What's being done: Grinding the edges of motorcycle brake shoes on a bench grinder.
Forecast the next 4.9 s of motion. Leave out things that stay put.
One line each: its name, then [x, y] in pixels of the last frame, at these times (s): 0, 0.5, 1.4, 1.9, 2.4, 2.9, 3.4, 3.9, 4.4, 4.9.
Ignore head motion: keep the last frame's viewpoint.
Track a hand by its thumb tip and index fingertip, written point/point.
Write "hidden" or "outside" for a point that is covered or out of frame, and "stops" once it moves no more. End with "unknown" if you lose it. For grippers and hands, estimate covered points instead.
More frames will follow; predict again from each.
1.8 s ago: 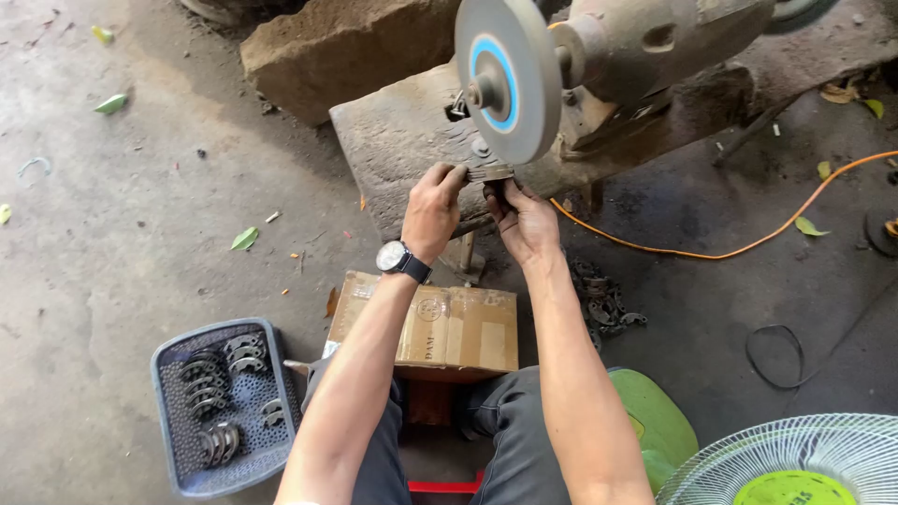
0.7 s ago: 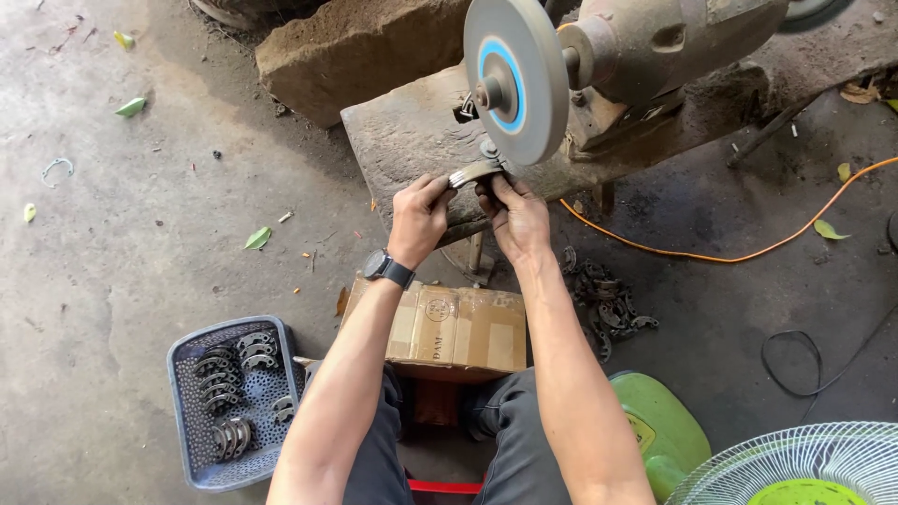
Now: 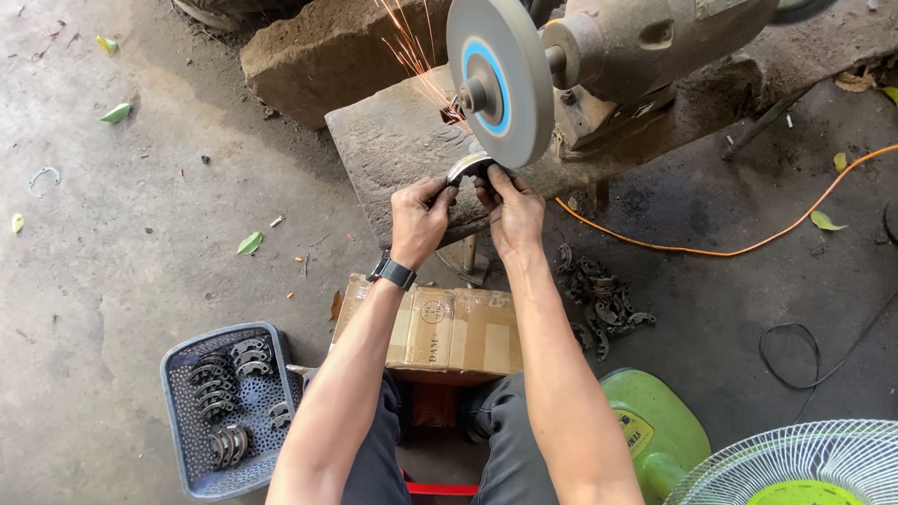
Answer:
curved metal brake shoe: [470, 166] [461, 160] [479, 196] [365, 260] [178, 399] [233, 417] [221, 415] [213, 422] [182, 424] hidden
left hand: [452, 189]/[453, 180] [439, 186]/[442, 174] [473, 221]/[471, 206] [384, 280]/[389, 252] [237, 394]/[228, 381] [263, 420]/[254, 414] [251, 411]/[245, 412] [242, 413]/[235, 416] [217, 402]/[211, 401] [423, 332]/[425, 317]
right hand: [495, 170]/[494, 165] [486, 167]/[481, 161] [502, 181]/[493, 185] [394, 221]/[386, 226] [180, 363]/[183, 349] [171, 401]/[171, 383] [174, 404]/[172, 385] [171, 402]/[172, 382] [182, 381]/[180, 362] [481, 286]/[487, 273]

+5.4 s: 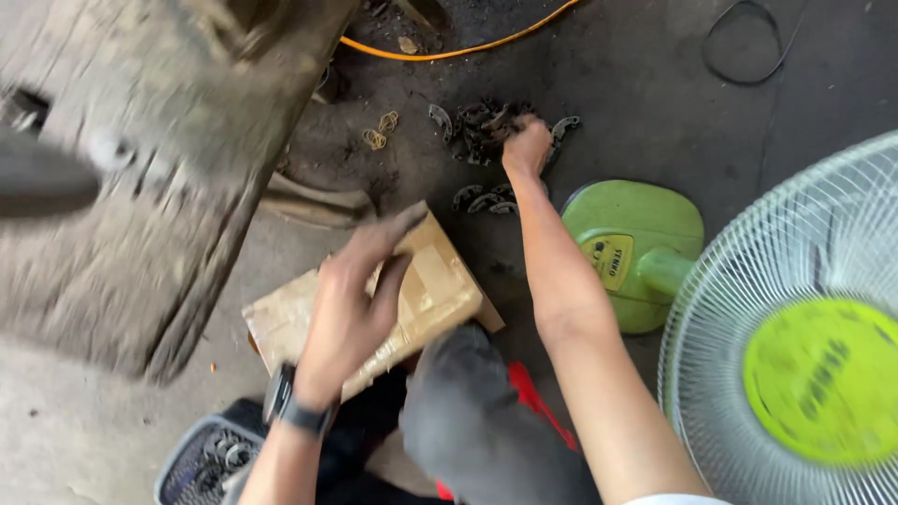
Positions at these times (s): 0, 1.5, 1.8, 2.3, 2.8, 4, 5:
curved metal brake shoe: [514, 128] [284, 258] [180, 246] [139, 229] [119, 227] [121, 237] [139, 224]
left hand: [404, 260]/[415, 213] [278, 309]/[244, 273] [166, 281]/[167, 270] [104, 271]/[86, 265] [99, 265]/[88, 262] [132, 271]/[126, 257] [101, 261]/[82, 257]
right hand: [516, 128]/[516, 117] [286, 218]/[294, 239] [188, 220]/[190, 213] [181, 191]/[174, 183] [158, 195]/[152, 185] [131, 221]/[126, 213] [184, 182]/[176, 171]

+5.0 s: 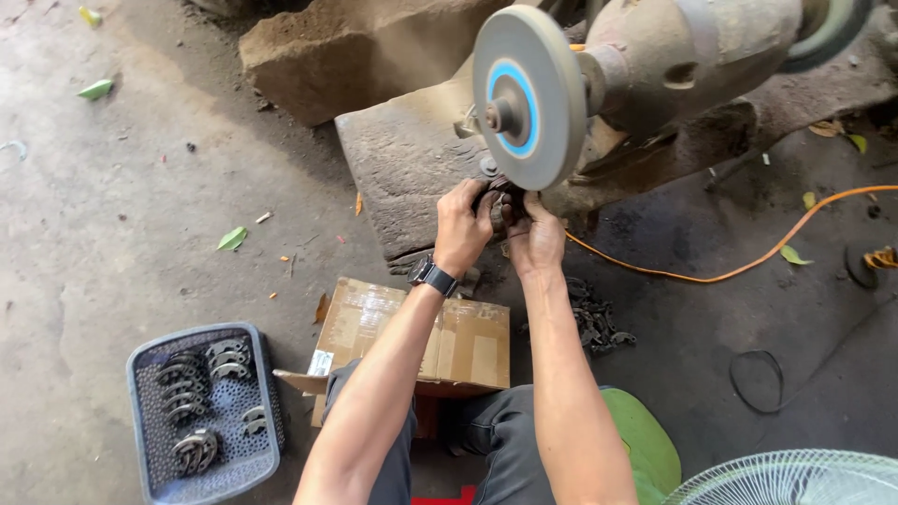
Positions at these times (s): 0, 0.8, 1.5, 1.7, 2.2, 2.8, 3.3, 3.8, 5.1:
curved metal brake shoe: [505, 189] [495, 187] [497, 188] [497, 195] [491, 187] [499, 187] [487, 186] [486, 184] [472, 177]
left hand: [491, 193]/[488, 186] [481, 194]/[478, 185] [478, 198]/[476, 189] [482, 196]/[482, 185] [476, 201]/[475, 190] [486, 202]/[483, 189] [472, 206]/[471, 193] [473, 204]/[473, 192] [450, 199]/[452, 186]
right hand: [533, 188]/[525, 180] [522, 187]/[517, 179] [523, 187]/[515, 180] [528, 186]/[517, 179] [518, 182]/[516, 169] [529, 183]/[525, 170] [511, 184]/[505, 176] [511, 182]/[509, 171] [491, 181]/[483, 174]

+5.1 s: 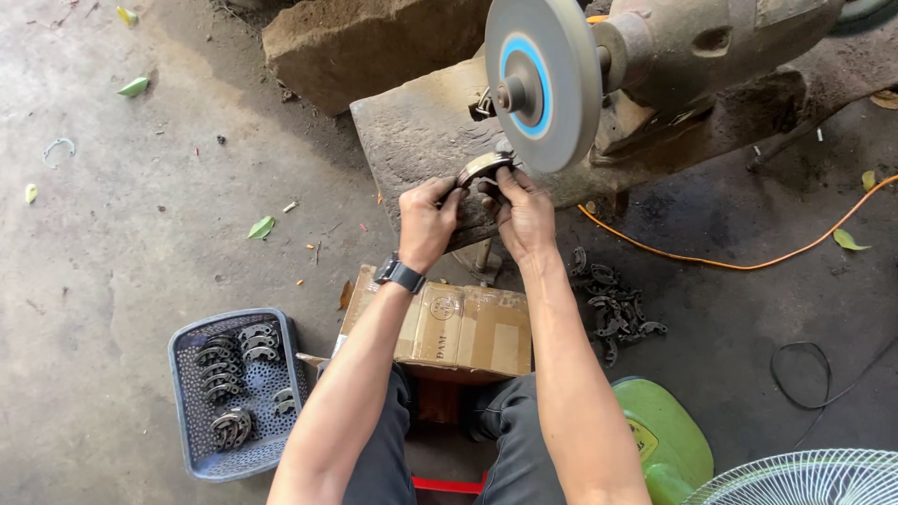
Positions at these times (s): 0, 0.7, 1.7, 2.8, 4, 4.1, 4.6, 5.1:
curved metal brake shoe: [483, 167] [497, 169] [496, 166] [477, 174] [525, 178] [527, 183] stops
left hand: [460, 189]/[462, 177] [475, 192]/[474, 179] [477, 188]/[474, 173] [448, 191]/[448, 174] [514, 182]/[514, 171] [517, 180]/[515, 169] [519, 182]/[518, 171] [517, 188]/[517, 178]
right hand: [502, 170]/[495, 163] [517, 173]/[511, 165] [519, 167]/[515, 158] [492, 180]/[485, 172] [557, 173]/[544, 168] [562, 172]/[548, 165] [562, 173]/[549, 167] [564, 175]/[553, 171]

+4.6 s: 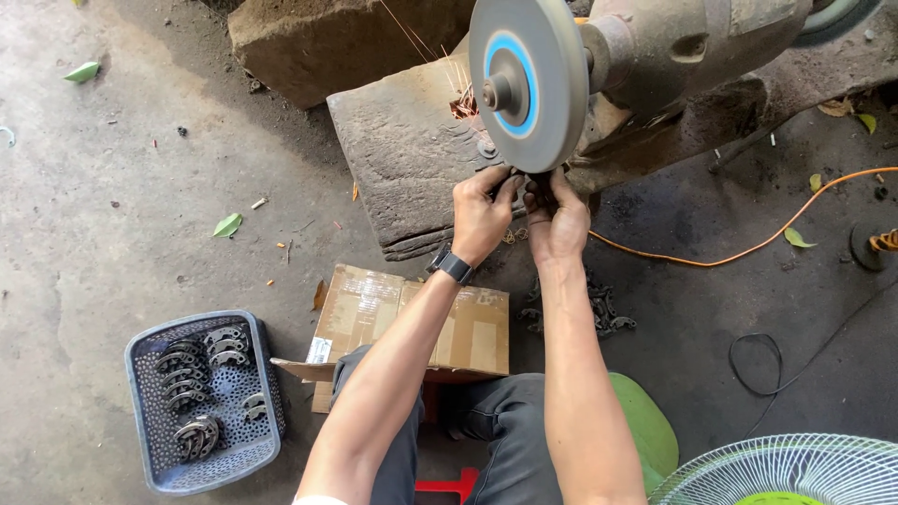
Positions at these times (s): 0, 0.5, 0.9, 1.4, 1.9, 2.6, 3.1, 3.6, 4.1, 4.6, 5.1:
curved metal brake shoe: [526, 178] [529, 179] [532, 174] [529, 178] [511, 171] [496, 174] [504, 168] [506, 171] [499, 173] [539, 184] [515, 175]
left hand: [516, 178]/[515, 167] [514, 184]/[514, 174] [518, 180]/[519, 168] [515, 177]/[517, 166] [491, 185]/[493, 169] [471, 190]/[474, 172] [488, 181]/[487, 166] [487, 182]/[488, 164] [472, 193]/[472, 174] [519, 173]/[518, 168] [498, 191]/[499, 183]
right hand: [559, 171]/[546, 164] [560, 172]/[549, 169] [563, 169]/[550, 166] [558, 170]/[548, 164] [538, 173]/[530, 169] [517, 181]/[510, 172] [532, 171]/[524, 162] [533, 175]/[524, 166] [517, 180]/[510, 171] [560, 188]/[549, 185] [539, 174]/[531, 171]

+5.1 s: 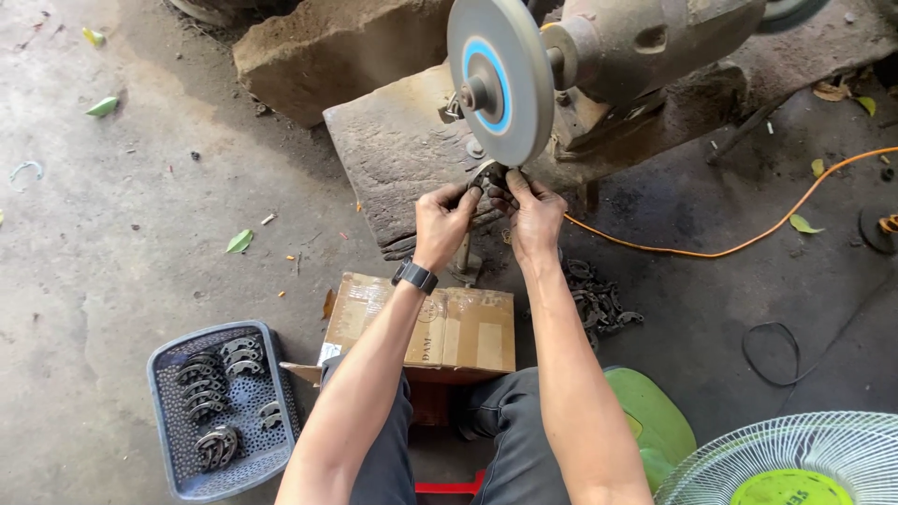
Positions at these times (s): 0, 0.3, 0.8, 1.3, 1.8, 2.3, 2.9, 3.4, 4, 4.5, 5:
curved metal brake shoe: [490, 175] [478, 177] [491, 175] [488, 173] [447, 185] [228, 341] [176, 424] [239, 418] [217, 428] [207, 427] [168, 482]
left hand: [475, 192]/[476, 184] [468, 203]/[468, 195] [456, 189]/[468, 165] [458, 190]/[466, 170] [422, 210]/[420, 196] [289, 342]/[275, 314] [209, 424]/[196, 424] [263, 419]/[255, 422] [240, 423]/[232, 428] [215, 431]/[212, 429] [309, 291]/[310, 277]
right hand: [512, 172]/[505, 170] [497, 172]/[492, 169] [515, 186]/[509, 177] [513, 182]/[507, 170] [468, 180]/[460, 177] [286, 270]/[280, 273] [192, 381]/[193, 362] [177, 390]/[177, 370] [173, 395]/[175, 373] [186, 379]/[187, 357] [345, 268]/[363, 258]

